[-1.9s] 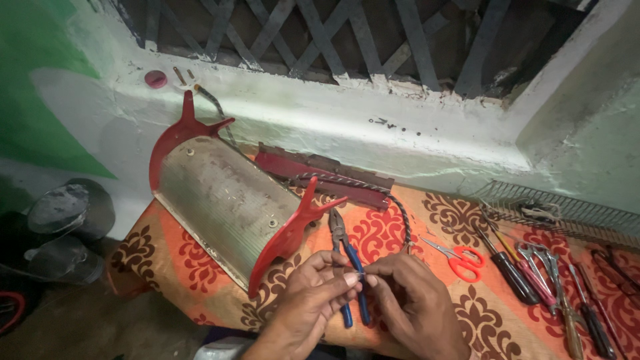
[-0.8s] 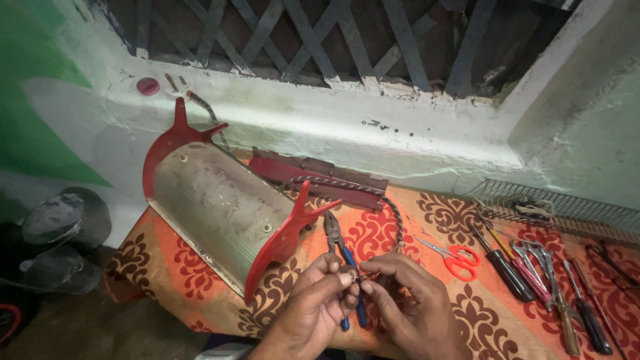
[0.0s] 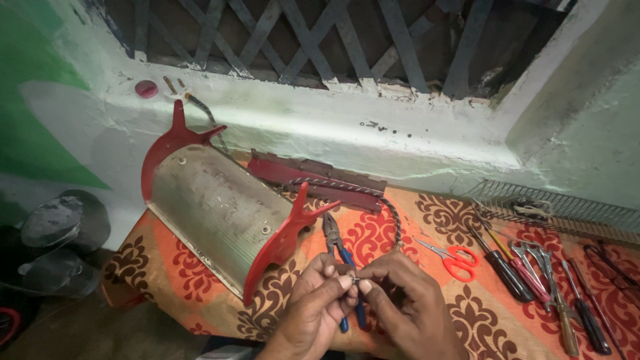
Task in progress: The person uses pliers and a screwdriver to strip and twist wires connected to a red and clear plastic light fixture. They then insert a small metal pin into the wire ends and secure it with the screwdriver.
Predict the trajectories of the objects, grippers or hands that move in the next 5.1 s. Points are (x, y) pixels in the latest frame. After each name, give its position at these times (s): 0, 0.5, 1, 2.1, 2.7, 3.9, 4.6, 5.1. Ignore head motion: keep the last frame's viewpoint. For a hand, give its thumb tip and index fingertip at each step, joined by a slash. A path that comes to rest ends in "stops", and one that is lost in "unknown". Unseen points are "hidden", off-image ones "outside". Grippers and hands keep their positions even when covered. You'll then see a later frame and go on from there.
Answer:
right hand: (366, 287)/(361, 275) (368, 285)/(361, 274) (367, 285)/(362, 274) (354, 278)/(363, 282) (367, 290)/(365, 281) (369, 293)/(368, 284) (346, 281)/(369, 280) (355, 283)/(369, 275)

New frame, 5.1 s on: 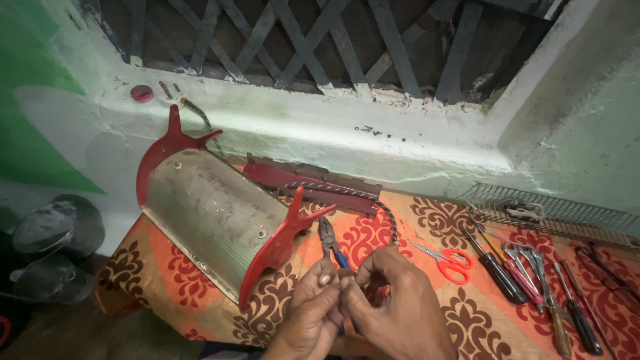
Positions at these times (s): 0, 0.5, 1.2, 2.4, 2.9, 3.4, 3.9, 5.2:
left hand: (338, 286)/(327, 281) (337, 283)/(324, 276) (337, 283)/(321, 279) (341, 288)/(322, 281) (341, 285)/(321, 279) (341, 288)/(327, 278) (343, 296)/(354, 282) (334, 302)/(341, 290)
right hand: (351, 286)/(364, 278) (352, 287)/(360, 278) (355, 292)/(356, 278) (362, 295)/(365, 284) (365, 299)/(363, 284) (360, 293)/(366, 285) (363, 298)/(366, 288) (359, 299)/(361, 288)

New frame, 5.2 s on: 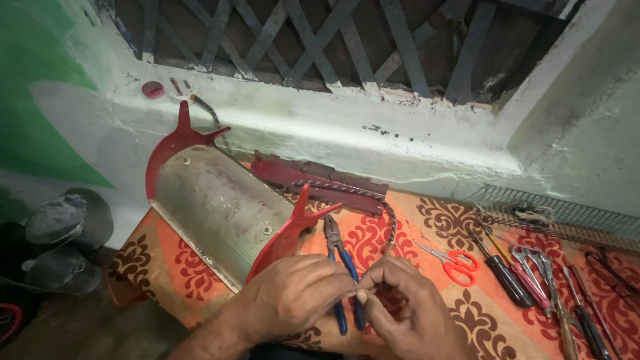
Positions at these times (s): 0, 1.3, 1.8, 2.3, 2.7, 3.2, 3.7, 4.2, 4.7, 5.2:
left hand: (339, 299)/(346, 287) (346, 288)/(345, 282) (348, 288)/(346, 283) (350, 291)/(346, 280) (354, 295)/(350, 282) (352, 289)/(346, 282) (352, 284)/(356, 269) (348, 289)/(355, 277) (352, 291)/(351, 280) (356, 288)/(353, 280)

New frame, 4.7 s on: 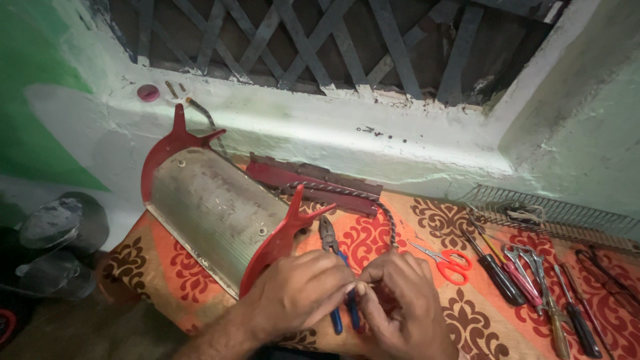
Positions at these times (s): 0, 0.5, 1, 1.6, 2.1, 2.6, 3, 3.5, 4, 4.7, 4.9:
right hand: (361, 289)/(368, 282) (365, 293)/(369, 282) (361, 294)/(367, 283) (364, 291)/(367, 285) (360, 293)/(367, 287) (362, 292)/(367, 280) (365, 292)/(364, 286) (364, 295)/(369, 288) (364, 286)/(366, 281) (364, 294)/(365, 295) (363, 293)/(363, 293)

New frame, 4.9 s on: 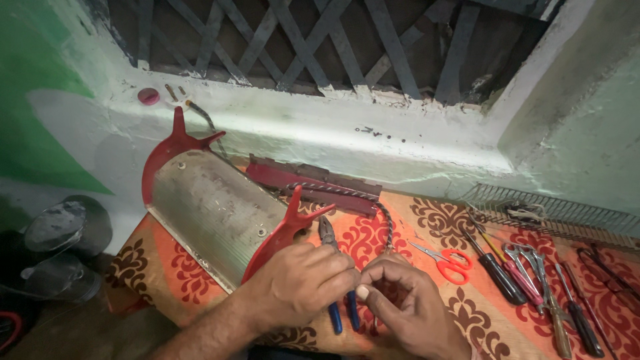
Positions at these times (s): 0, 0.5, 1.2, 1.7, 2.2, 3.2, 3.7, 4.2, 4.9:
left hand: (343, 295)/(348, 280) (349, 297)/(353, 277) (349, 298)/(357, 276) (353, 280)/(345, 275) (342, 275)/(337, 275) (342, 275)/(342, 274) (346, 274)/(344, 275) (348, 273)/(346, 274) (350, 276)/(344, 267)
right hand: (361, 292)/(360, 292) (363, 290)/(365, 289) (362, 297)/(362, 292) (363, 291)/(365, 279) (358, 288)/(359, 277) (356, 283)/(360, 273) (360, 280)/(365, 274) stops

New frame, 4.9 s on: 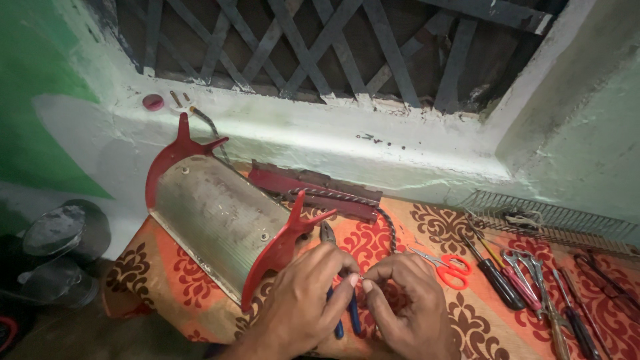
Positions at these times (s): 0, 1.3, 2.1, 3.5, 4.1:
left hand: (355, 281)/(350, 272) (355, 282)/(349, 274) (357, 290)/(352, 279) (346, 286)/(345, 282) (349, 290)/(345, 284)
right hand: (369, 285)/(373, 282) (369, 287)/(373, 282) (364, 293)/(371, 287) stops

